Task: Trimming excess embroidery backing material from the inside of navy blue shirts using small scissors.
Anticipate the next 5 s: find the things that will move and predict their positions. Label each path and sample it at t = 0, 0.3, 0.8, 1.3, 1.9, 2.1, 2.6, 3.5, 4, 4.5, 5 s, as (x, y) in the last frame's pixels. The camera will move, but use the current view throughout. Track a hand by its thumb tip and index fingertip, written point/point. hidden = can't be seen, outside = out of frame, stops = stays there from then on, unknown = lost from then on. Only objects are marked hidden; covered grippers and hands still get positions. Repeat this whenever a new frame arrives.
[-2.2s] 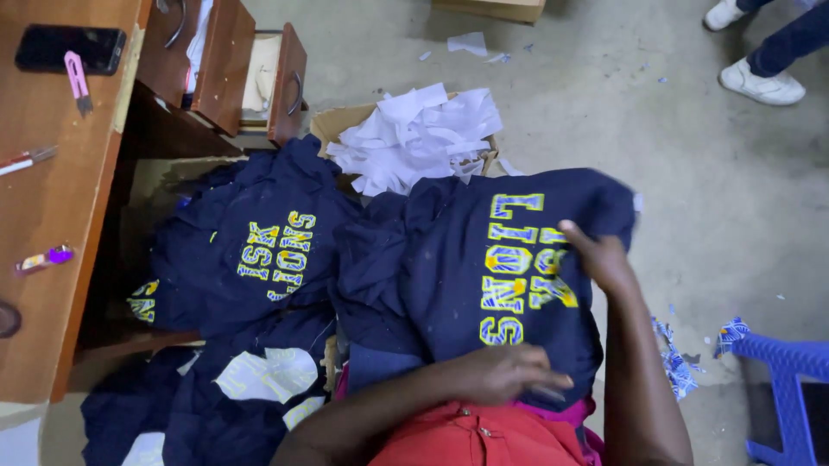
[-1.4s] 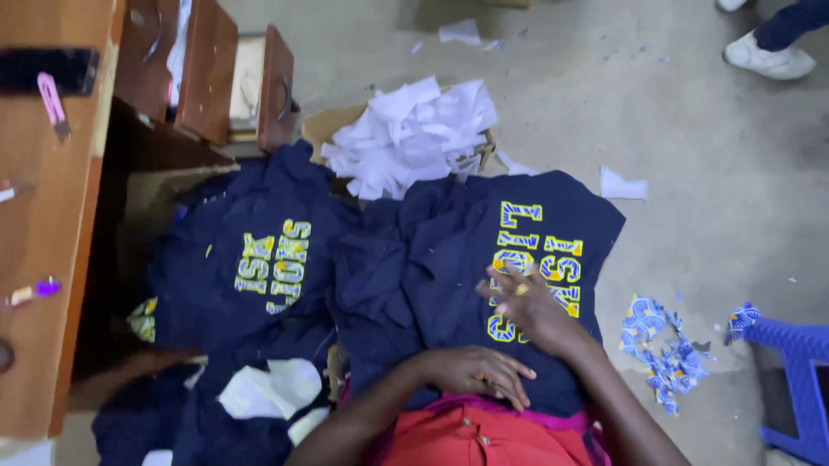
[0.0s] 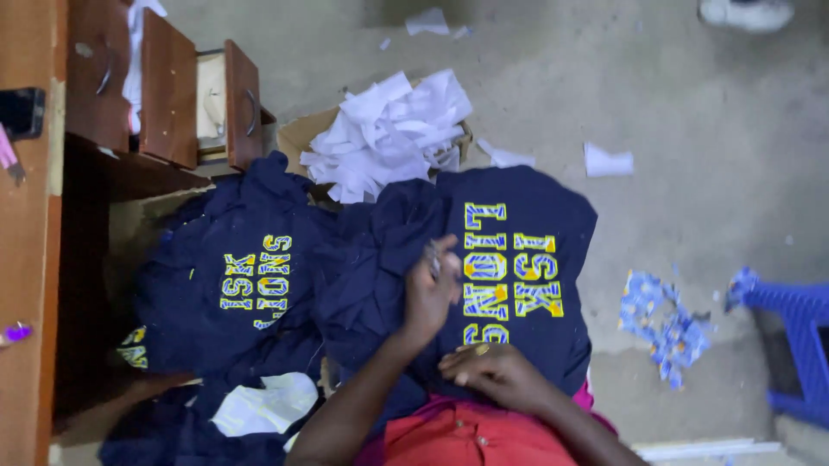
small metal thread snips: (434, 260) (469, 274) (480, 282) (481, 284) (485, 283) (489, 288) (487, 285) (487, 287) (489, 285) (482, 273) (486, 275)
left hand: (453, 259)/(454, 244) (471, 290)/(472, 262) (472, 294)/(481, 279) (469, 294)/(482, 284) (473, 295)/(485, 282) (477, 298)/(489, 289) (475, 297)/(490, 287) (473, 297)/(489, 286) (474, 291)/(493, 287) (470, 287)/(484, 270) (476, 282)/(489, 270)
right hand: (465, 368)/(456, 365) (510, 287)/(509, 273) (510, 281)/(510, 281) (513, 279)/(513, 281) (515, 278)/(514, 281) (516, 278)/(515, 280) (516, 278)/(513, 280) (513, 289)/(512, 293) (512, 288)/(511, 292) (507, 278)/(510, 274) (506, 275)/(509, 275)

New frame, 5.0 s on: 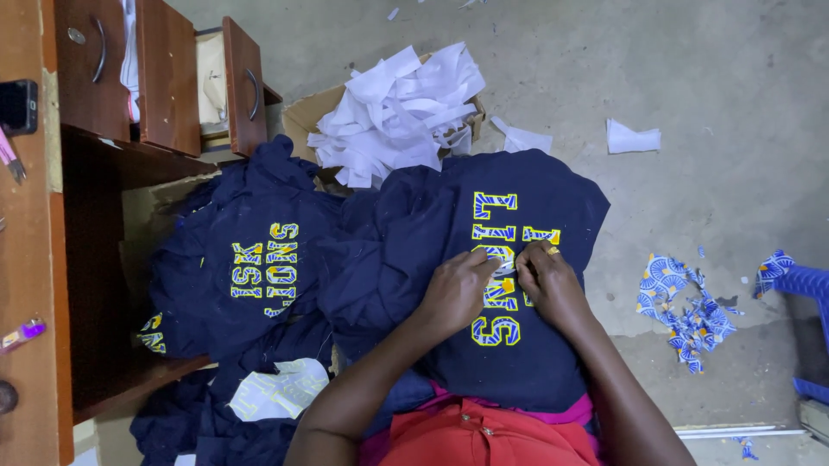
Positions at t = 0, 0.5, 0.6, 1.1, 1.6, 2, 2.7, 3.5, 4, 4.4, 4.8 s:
navy ISK LIONS shirt: (490, 263) (489, 262) (488, 265) (494, 267) (457, 281) (487, 287) (448, 307) (547, 266) stops
navy ISK LIONS shirt: (245, 259) (245, 259) (245, 259) (245, 259) (245, 259) (245, 259) (259, 258) (321, 312) (485, 288) (494, 310) (477, 303)
small metal thread snips: (497, 268) (500, 264) (498, 265) (489, 255) (461, 289) (418, 180) (252, 257) (384, 374) (388, 330) (391, 304) hidden
left hand: (487, 277)/(501, 263) (485, 276)/(502, 268) (485, 277)/(499, 266) (481, 267)/(490, 248) (470, 302)/(479, 296) (433, 201)/(425, 176) (274, 256)/(268, 254) (390, 349)/(412, 334) (418, 306)/(424, 291) (385, 313)/(389, 303) (506, 402)/(506, 379)
right hand: (518, 268)/(522, 267) (525, 262)/(524, 264) (528, 258)/(526, 259) (520, 265)/(521, 267) (474, 333)/(470, 305) (486, 383)/(463, 357) (489, 334)/(478, 336) (572, 256)/(553, 250) (602, 297)/(608, 325) (627, 316)/(619, 310) (613, 295)/(609, 268)

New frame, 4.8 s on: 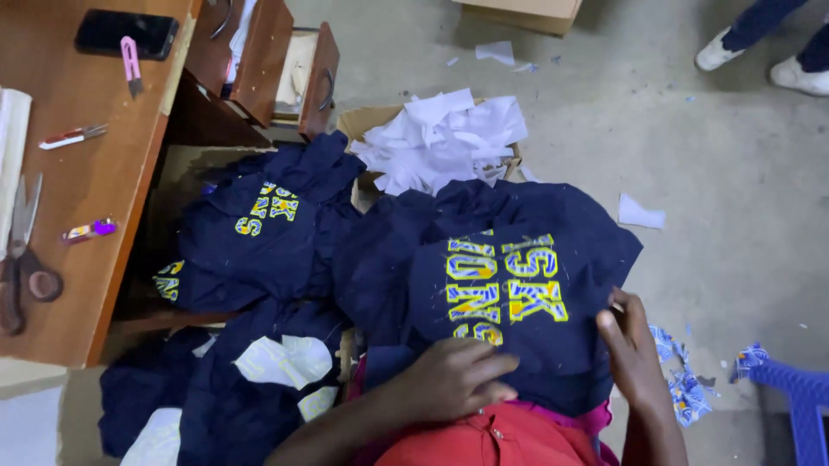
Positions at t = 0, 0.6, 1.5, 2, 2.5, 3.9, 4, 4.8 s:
navy ISK LIONS shirt: (492, 287) (486, 296) (490, 297) (512, 301) (523, 304) (519, 308) stops
small metal thread snips: hidden hidden (446, 314) (498, 339) (515, 341) (516, 340) (515, 340) (509, 343)
left hand: (500, 386)/(503, 366) (493, 392)/(495, 393) (455, 321)/(447, 276) (496, 353)/(501, 317) (507, 355)/(510, 333) (503, 350)/(511, 330) (503, 350)/(510, 330) (511, 354)/(510, 325)
right hand: (601, 314)/(599, 296) (555, 315)/(543, 295) (547, 321)/(537, 314) (545, 333)/(527, 315) (542, 328)/(541, 307) (542, 332)/(540, 313) (544, 331)/(540, 312) (564, 333)/(545, 318)

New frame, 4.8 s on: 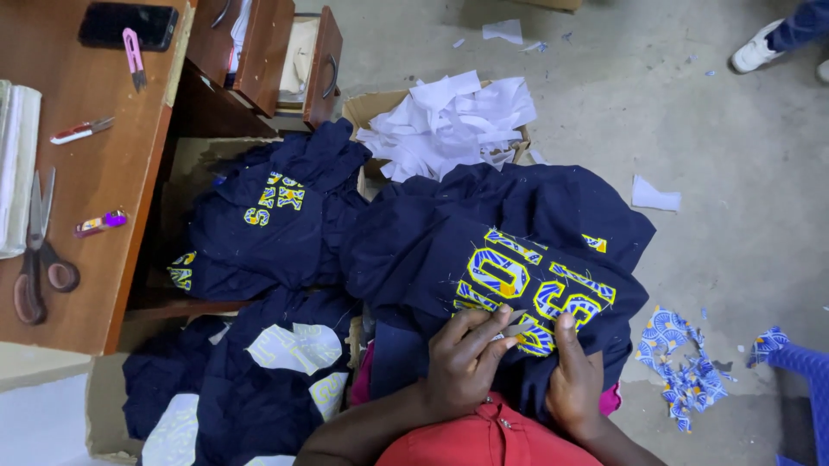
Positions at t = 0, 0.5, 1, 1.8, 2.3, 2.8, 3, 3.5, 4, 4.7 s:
left hand: (513, 339)/(512, 310) (507, 336)/(514, 313) (507, 337)/(511, 312) (504, 334)/(510, 307) (505, 332)/(518, 311) (500, 331)/(516, 310) (499, 330)/(512, 308) (494, 336)/(513, 316) (496, 338)/(511, 318) (500, 332)/(498, 306)
right hand: (568, 319)/(549, 304) (561, 318)/(543, 301) (565, 317)/(548, 299) (561, 305)/(539, 289) (569, 312)/(549, 293) (569, 316)/(557, 292) (575, 311)/(563, 287) (577, 310)/(557, 295) (572, 316)/(555, 296) (549, 342)/(538, 322)

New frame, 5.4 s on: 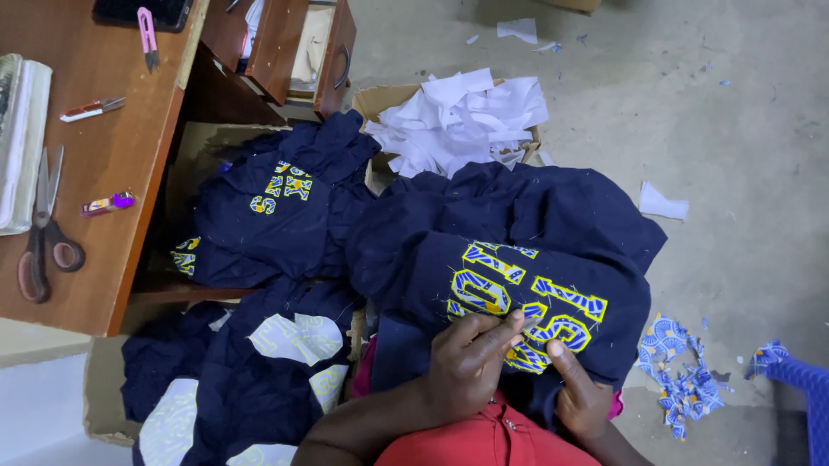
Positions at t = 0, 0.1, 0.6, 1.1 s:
small metal thread snips: (523, 326) (523, 323) (508, 317) (510, 319)
left hand: (512, 335)/(523, 310) (513, 335)/(523, 312) (503, 332)/(503, 304) (506, 334)/(506, 305)

